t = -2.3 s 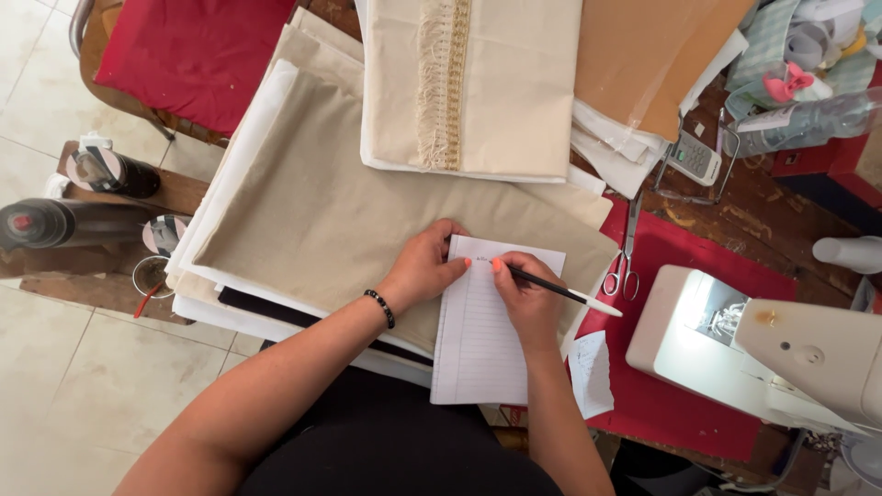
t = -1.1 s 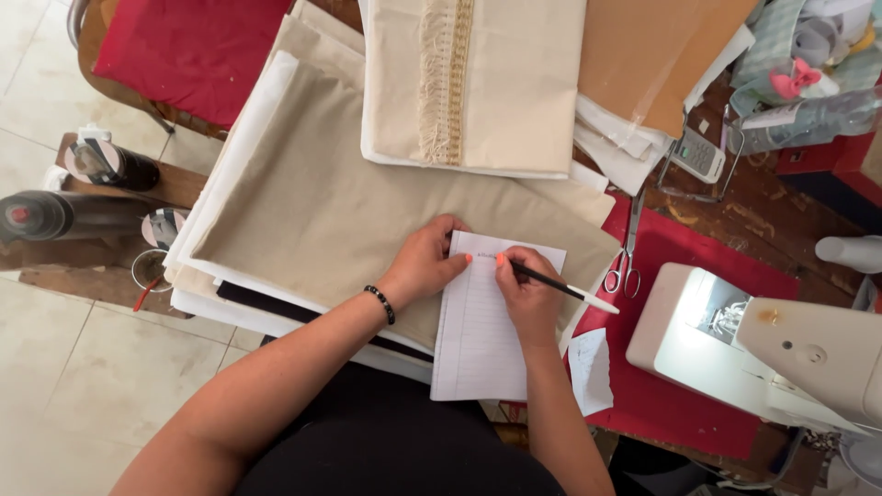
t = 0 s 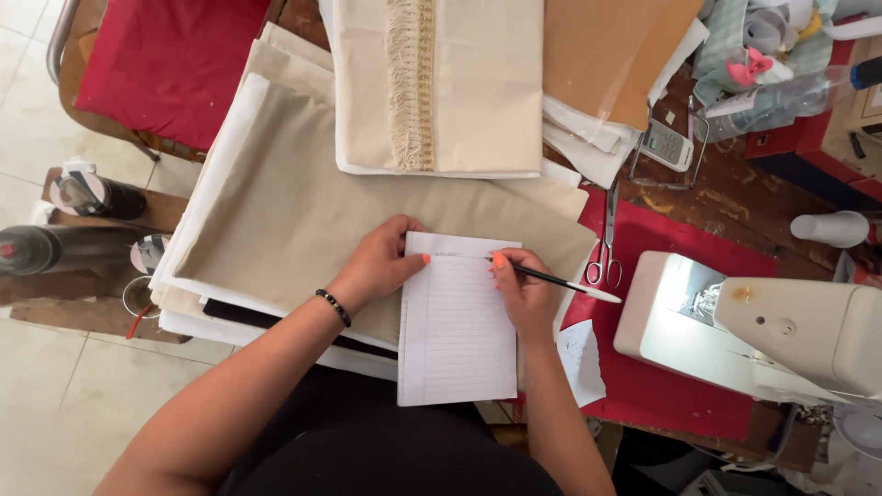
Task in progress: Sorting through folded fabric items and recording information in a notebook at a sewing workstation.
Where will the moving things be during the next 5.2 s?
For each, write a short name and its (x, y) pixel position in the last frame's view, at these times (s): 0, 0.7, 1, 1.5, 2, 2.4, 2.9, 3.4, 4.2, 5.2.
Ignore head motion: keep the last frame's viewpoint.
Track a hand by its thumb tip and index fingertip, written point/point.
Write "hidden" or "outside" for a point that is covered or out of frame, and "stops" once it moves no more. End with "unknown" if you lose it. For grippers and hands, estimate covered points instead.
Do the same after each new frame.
black pen with white cap: (554, 280) (539, 281) (539, 280) (533, 281) (529, 282) (531, 283) (536, 281) (536, 286) (491, 249) (704, 76)
white lined notebook: (459, 318) (458, 317) (459, 316) (459, 316) (458, 316) (459, 317) (458, 315) (458, 317) (457, 300) (457, 300)
folded cream fabric with gold fringe trim: (440, 77) (440, 77) (440, 77) (440, 77) (440, 77) (440, 77) (440, 77) (440, 77) (440, 77) outside
left hand: (422, 258)/(426, 234) (426, 257)/(432, 234) (427, 257)/(433, 233) (427, 257)/(434, 232) (426, 257)/(434, 232) (426, 256)/(433, 231) (426, 256)/(433, 230) (426, 256)/(433, 231) (407, 236)/(402, 205) (345, 164)/(345, 173)
right hand: (498, 257)/(496, 255) (483, 255)/(485, 250) (485, 255)/(485, 253) (480, 255)/(481, 254) (476, 256)/(479, 255) (480, 257)/(483, 256) (487, 256)/(488, 258) (490, 257)/(490, 259) (462, 199)/(462, 185) outside

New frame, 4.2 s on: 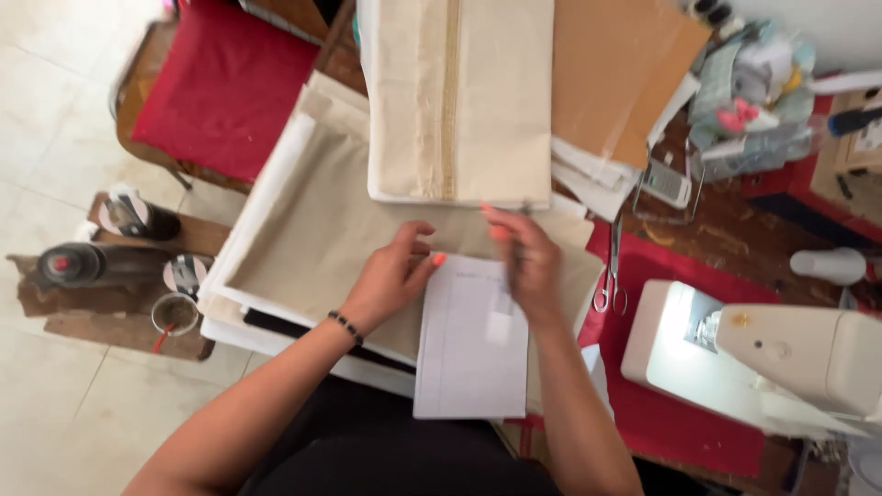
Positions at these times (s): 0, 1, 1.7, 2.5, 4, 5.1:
black pen with white cap: (511, 271) (697, 127) (486, 198) (724, 166) (683, 185) (421, 221)
folded cream fabric with gold fringe trim: (462, 90) (457, 17) (389, 31) (511, 56) (521, 75) (463, 93)
left hand: (434, 259)/(429, 231) (379, 194)/(379, 202) (449, 162)/(457, 163) (410, 130)/(388, 107) (405, 111)/(410, 88) (399, 109)/(408, 102)
right hand: (486, 227)/(486, 214) (728, 69)/(763, 69) (478, 176)/(489, 138) (736, 103)/(767, 111) (712, 112)/(740, 123) (408, 201)/(414, 177)

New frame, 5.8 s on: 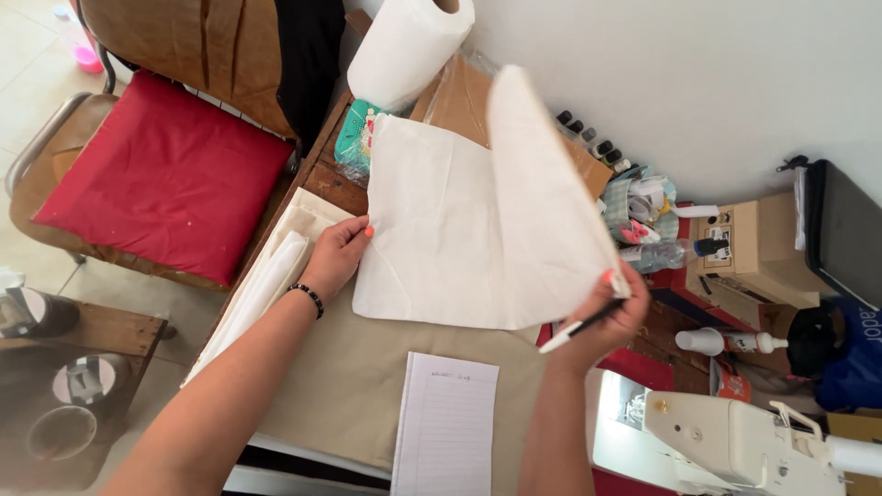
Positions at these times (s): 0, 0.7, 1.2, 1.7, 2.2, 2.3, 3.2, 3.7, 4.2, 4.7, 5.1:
black pen with white cap: (584, 324) (418, 377) (581, 470) (545, 423) (534, 434) (535, 436) (536, 447) (543, 416) stops
white lined notebook: (446, 430) (446, 430) (446, 430) (446, 430) (445, 440) (448, 444) (454, 451) (439, 439) stops
folded cream fabric with gold fringe trim: (485, 227) (442, 224) (446, 229) (448, 230) (448, 230) (448, 230) (476, 259) (461, 249) stops
left hand: (375, 229)/(383, 218) (376, 230)/(386, 219) (370, 238)/(366, 222) (462, 432)/(476, 404) (461, 443)/(482, 415) (434, 377)/(450, 366) (498, 207)/(505, 231) (461, 440)/(481, 411) (462, 442)/(478, 404) stops
right hand: (611, 273)/(620, 269) (391, 362)/(417, 314) (554, 423)/(536, 405) (506, 390)/(507, 381) (513, 394)/(514, 380) (516, 396)/(516, 382) (518, 414)/(516, 397) (505, 388)/(505, 386) stops

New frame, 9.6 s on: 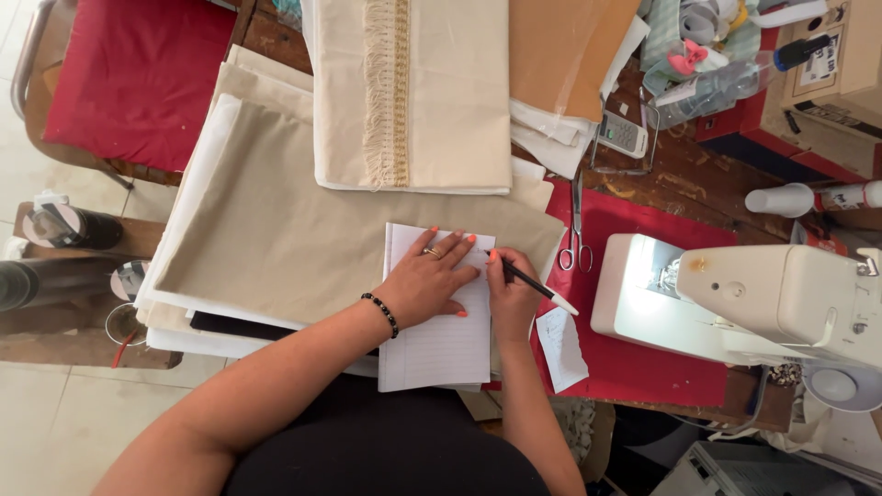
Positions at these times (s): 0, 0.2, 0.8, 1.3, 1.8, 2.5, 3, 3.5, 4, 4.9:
black pen with white cap: (531, 282) (535, 279) (486, 162) (498, 144) (701, 257) (635, 354) (495, 340) (545, 375) (521, 329) (618, 294)
white lined notebook: (437, 307) (436, 305) (428, 299) (428, 299) (428, 299) (428, 299) (438, 313) (493, 118) (501, 31) (480, 44)
folded cream fabric with gold fringe trim: (412, 83) (412, 83) (412, 65) (427, 67) outside (717, 193) (687, 185) stops
folded khaki fabric with white backing: (335, 238) (335, 238) (335, 238) (335, 238) (335, 238) (335, 238) (335, 238) (335, 238) (335, 238) (400, 239)
left hand: (459, 311)/(471, 270) (459, 310)/(472, 270) (348, 117)/(306, 91) (371, 76)/(368, 59) (774, 12)/outside (692, 139)/(706, 140) (384, 309)/(376, 284) (451, 108)/(442, 69) (449, 93)/(469, 44) (268, 242)/(277, 218)
right hand: (495, 252)/(494, 253) (499, 252)/(497, 254) (490, 156)/(516, 151) (506, 141)/(532, 129) (686, 236)/(760, 238) (622, 334)/(587, 321) (483, 315)/(505, 289) (549, 325)/(570, 301) (495, 326)/(508, 289) (594, 275)/(601, 250)

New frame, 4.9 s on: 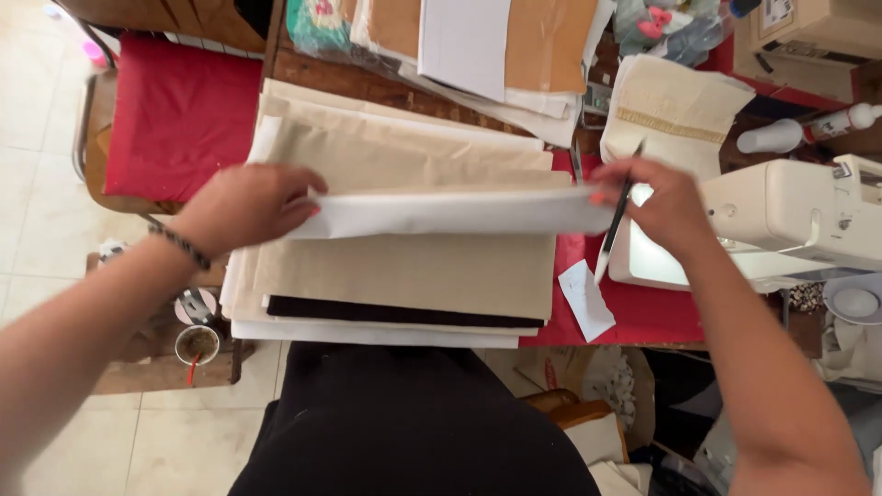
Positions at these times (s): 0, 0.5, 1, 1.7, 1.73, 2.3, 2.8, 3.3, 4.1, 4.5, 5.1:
black pen with white cap: (617, 214) (656, 51) (642, 90) (553, 346) (554, 345) (578, 227) (781, 441) (582, 347) (624, 220) (578, 188) (567, 198)
white lined notebook: (464, 34) (464, 34) (464, 34) (464, 34) (464, 34) (464, 34) (464, 34) (464, 34) (464, 34) (470, 3) (471, 199)
folded khaki fabric with white backing: (420, 209) (436, 101) (427, 107) (411, 229) (409, 227) (407, 242) (425, 421) (422, 229) (434, 242) (442, 221) (442, 221)
left hand: (313, 219)/(316, 201) outside outside (246, 291)/(256, 292) (249, 297)/(255, 293) (334, 193)/(336, 156) (132, 419)/(113, 400) (248, 292)/(264, 290) (263, 160)/(251, 155) (431, 37)/(405, 41) (423, 230)/(416, 232)
right hand: (593, 201)/(596, 179) (661, 6)/outside (633, 70)/(643, 48) (560, 335)/(546, 324) (550, 336)/(546, 326) (548, 225)/(575, 207) (722, 468)/(732, 453) (601, 320)/(590, 312) (619, 203)/(651, 183) (583, 162)/(598, 144) (529, 185)/(526, 178)

